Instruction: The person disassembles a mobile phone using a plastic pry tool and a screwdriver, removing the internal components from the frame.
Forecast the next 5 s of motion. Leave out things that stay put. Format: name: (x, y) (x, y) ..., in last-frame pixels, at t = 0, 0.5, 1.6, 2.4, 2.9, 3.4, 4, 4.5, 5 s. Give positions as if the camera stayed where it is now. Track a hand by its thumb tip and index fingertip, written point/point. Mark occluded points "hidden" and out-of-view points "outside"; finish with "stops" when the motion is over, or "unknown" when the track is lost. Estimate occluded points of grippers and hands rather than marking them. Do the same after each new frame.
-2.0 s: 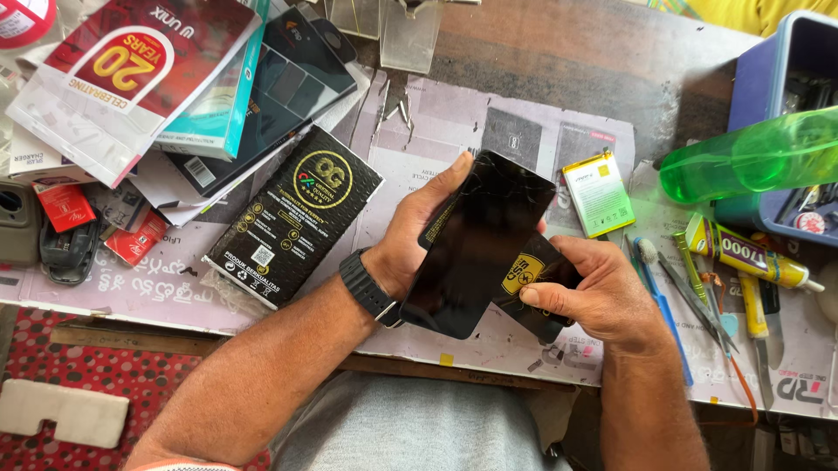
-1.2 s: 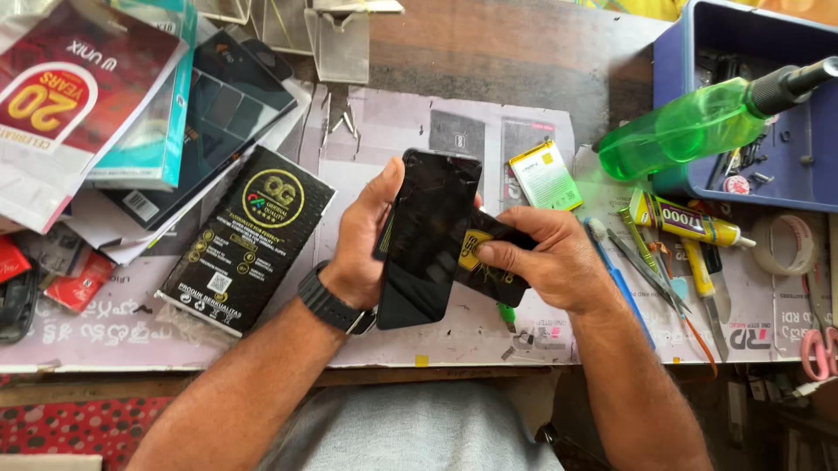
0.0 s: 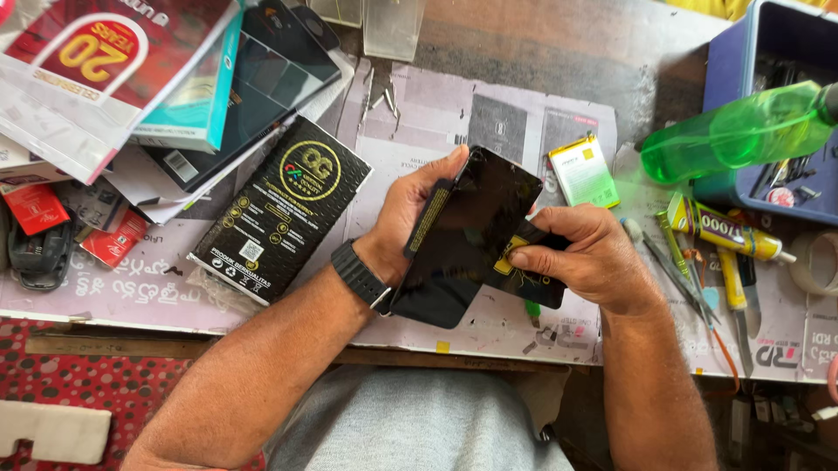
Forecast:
black phone with cracked screen: (466, 237) (466, 226) (464, 230) (458, 217) (459, 226) (460, 229) (468, 237) (467, 244) (449, 219)
left hand: (455, 148)/(500, 174) (455, 140)/(518, 174) (447, 133)/(515, 164) (424, 126)/(497, 139) (441, 137)/(511, 146) (444, 135)/(513, 147) (453, 153)/(522, 159) (456, 145)/(517, 164) (412, 127)/(485, 133)
right hand: (518, 261)/(513, 245) (513, 254)/(510, 234) (522, 242)/(527, 229) (519, 248)/(530, 241) (517, 255)/(529, 246) (514, 256)/(519, 241) (508, 262)/(514, 247) (513, 270)/(520, 257) (510, 266)/(498, 243)

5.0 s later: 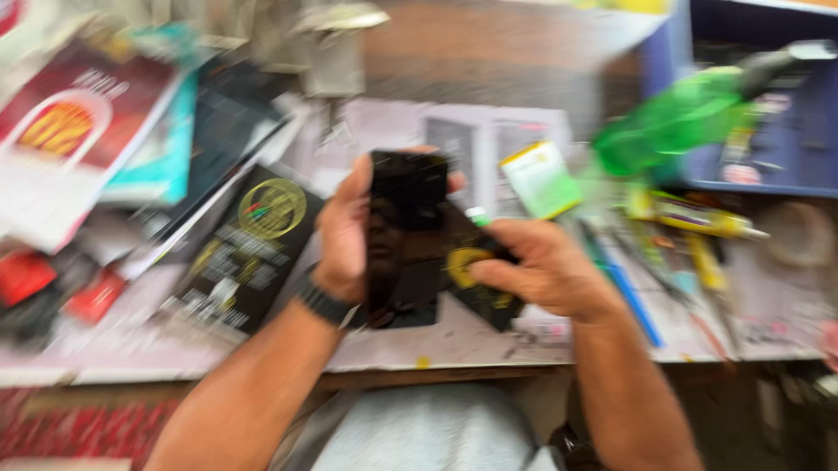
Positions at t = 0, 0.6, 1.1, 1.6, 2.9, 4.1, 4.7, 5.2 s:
black phone with cracked screen: (406, 238) (416, 234) (415, 235) (415, 237) (426, 281) (409, 236) (414, 242) (424, 245)
black and yellow plastic card: (475, 268) (484, 277) (485, 279) (482, 282) (483, 266) (480, 275) (482, 292) (485, 281)
left hand: (356, 159)/(429, 154) (366, 156)/(440, 163) (366, 159)/(436, 159) (372, 160)/(439, 160) (411, 281)/(478, 193) (376, 158)/(444, 174) (385, 161)/(447, 167) (437, 213)/(455, 177)
right hand: (478, 276)/(466, 254) (475, 274)/(462, 260) (477, 282)/(468, 272) (472, 286)/(468, 278) (477, 270)/(473, 259) (480, 274)/(473, 250) (466, 282)/(453, 266) (470, 281)/(467, 272)

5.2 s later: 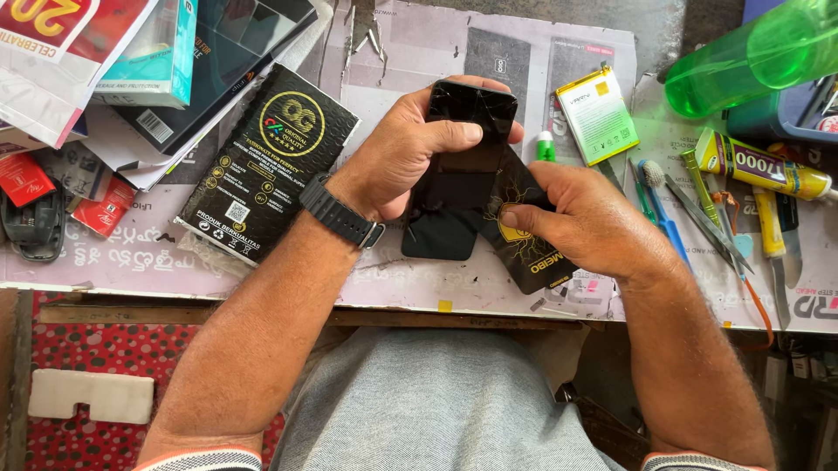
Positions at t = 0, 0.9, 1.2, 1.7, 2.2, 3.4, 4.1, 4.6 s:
black phone with cracked screen: (458, 171) (452, 201) (452, 198) (456, 176) (457, 168) stops
black and yellow plastic card: (521, 220) (533, 228) (537, 237) (533, 231) (535, 227) (540, 229) (536, 232) (543, 233)
left hand: (478, 133)/(503, 91) (484, 110)/(508, 103) (492, 99)/(512, 99) (489, 79)/(508, 95) (475, 53)/(501, 94) (471, 46)/(497, 86) (476, 53)/(500, 90) (479, 48)/(503, 88)

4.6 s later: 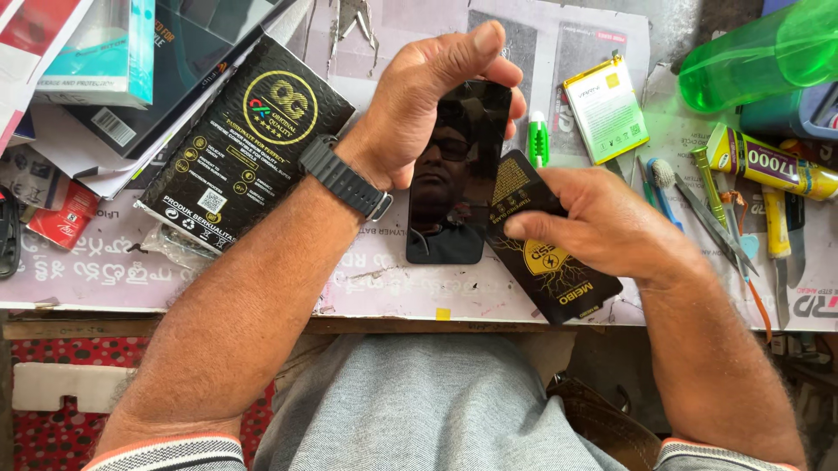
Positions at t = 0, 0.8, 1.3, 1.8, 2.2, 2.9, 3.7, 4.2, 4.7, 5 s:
black phone with cracked screen: (456, 173) (454, 170) (456, 177) (450, 179) (452, 195) (460, 195) (460, 218) (453, 212) (445, 221) (472, 198)
black and yellow plastic card: (546, 239) (545, 253) (552, 246) (550, 238) (554, 246) (568, 275) (586, 213) (573, 178) (549, 172) (577, 171)
left hand: (487, 38)/(509, 82) (482, 39)/(504, 80) (488, 27)/(518, 89) (473, 20)/(520, 83) (490, 33)/(531, 106) (483, 29)/(536, 98) (507, 58)/(548, 130) (495, 43)/(537, 119) (502, 42)/(569, 114) (491, 40)/(562, 101)
right hand: (511, 229)/(505, 213) (510, 230)/(505, 221) (507, 223)/(502, 217) (517, 214)/(513, 208) (514, 218)/(519, 213) (540, 249)/(544, 245) (565, 178)/(558, 172) (573, 151)/(573, 134) (530, 160)/(529, 120) (572, 158)/(571, 117)

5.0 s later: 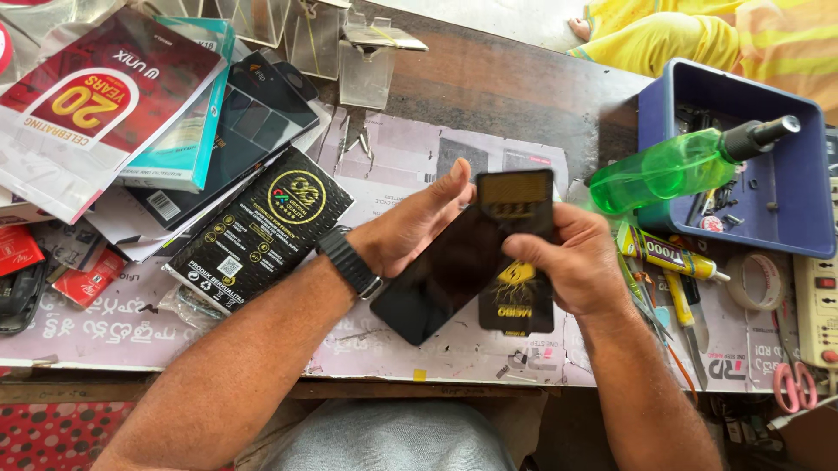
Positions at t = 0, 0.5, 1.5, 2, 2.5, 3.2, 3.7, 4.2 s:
black phone with cracked screen: (443, 271) (479, 248) (454, 279) (444, 283) (442, 282) (438, 280) (433, 281) (437, 275)
black and yellow plastic card: (516, 253) (553, 259) (518, 248) (491, 255) (485, 267) (474, 266) (462, 265) (446, 258)
left hand: (454, 167)/(501, 206) (417, 215)/(454, 228) (430, 249)/(459, 278) (436, 248)/(456, 285) (422, 239)/(452, 289) (401, 226)/(452, 278) (400, 224)/(451, 283) (403, 218)/(443, 260)
right hand: (511, 243)/(507, 216) (560, 249)/(559, 228) (550, 229)/(541, 214) (502, 262)/(507, 237) (487, 264)/(495, 247) (478, 250)/(486, 244) (462, 253)/(475, 244) (465, 240)/(459, 234)

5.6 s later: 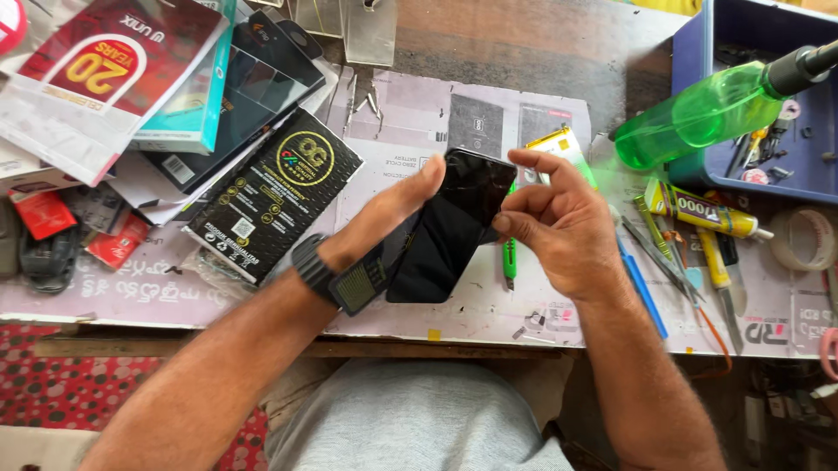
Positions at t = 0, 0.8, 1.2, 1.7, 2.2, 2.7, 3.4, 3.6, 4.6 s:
black phone with cracked screen: (452, 226) (457, 205) (459, 201) (454, 199) (455, 205) (460, 209) (456, 200) (442, 176) (453, 190)
black and yellow plastic card: (386, 264) (399, 221) (399, 218) (431, 193) (469, 197) (479, 207) (480, 205) (469, 229) (593, 126)
left hand: (432, 159)/(476, 173) (435, 109)/(500, 123) (436, 105)/(506, 122) (428, 96)/(497, 113) (435, 99)/(503, 117) (448, 112)/(512, 129) (433, 106)/(499, 124) (407, 86)/(472, 98) (431, 95)/(491, 120)
right hand: (499, 218)/(511, 156) (501, 210)/(509, 153) (493, 208)/(512, 153) (497, 208)/(499, 187) (504, 215)/(508, 204) (504, 220)/(501, 193) (500, 225)/(494, 209) (488, 241)/(486, 231) (618, 174)/(626, 153)

